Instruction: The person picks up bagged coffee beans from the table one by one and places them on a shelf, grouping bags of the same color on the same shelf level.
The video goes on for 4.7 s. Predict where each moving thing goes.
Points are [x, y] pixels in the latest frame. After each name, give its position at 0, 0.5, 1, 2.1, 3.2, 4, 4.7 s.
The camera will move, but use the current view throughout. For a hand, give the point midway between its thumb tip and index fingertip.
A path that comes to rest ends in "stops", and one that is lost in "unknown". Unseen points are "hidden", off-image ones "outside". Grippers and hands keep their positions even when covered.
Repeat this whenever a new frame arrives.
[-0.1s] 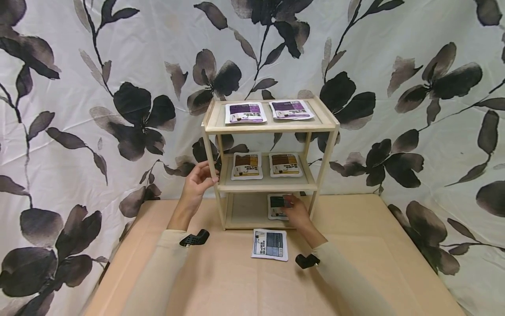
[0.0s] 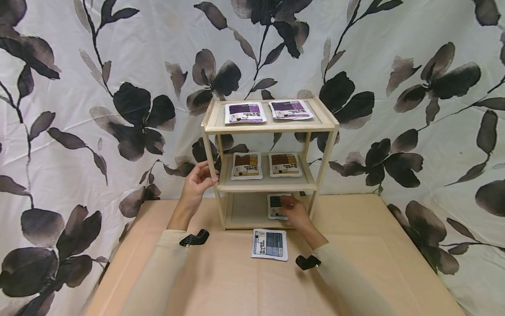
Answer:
blue and white coffee bag: [270, 245] [270, 245] [270, 245] [269, 258] [265, 253] [263, 253] [263, 249]
right hand: [286, 204] [280, 214] [272, 228] [278, 243] [275, 247] [272, 248] [272, 243]

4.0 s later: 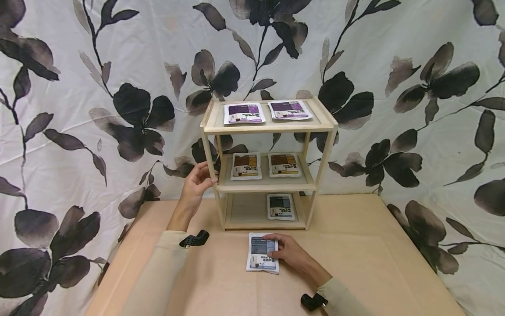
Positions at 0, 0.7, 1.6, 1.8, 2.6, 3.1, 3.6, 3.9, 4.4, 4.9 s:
blue and white coffee bag: [263, 253] [263, 248] [260, 235] [260, 233] [257, 222] [256, 216] [253, 211] [252, 209] stops
right hand: [271, 248] [271, 243] [271, 229] [271, 227] [269, 215] [268, 210] [264, 204] stops

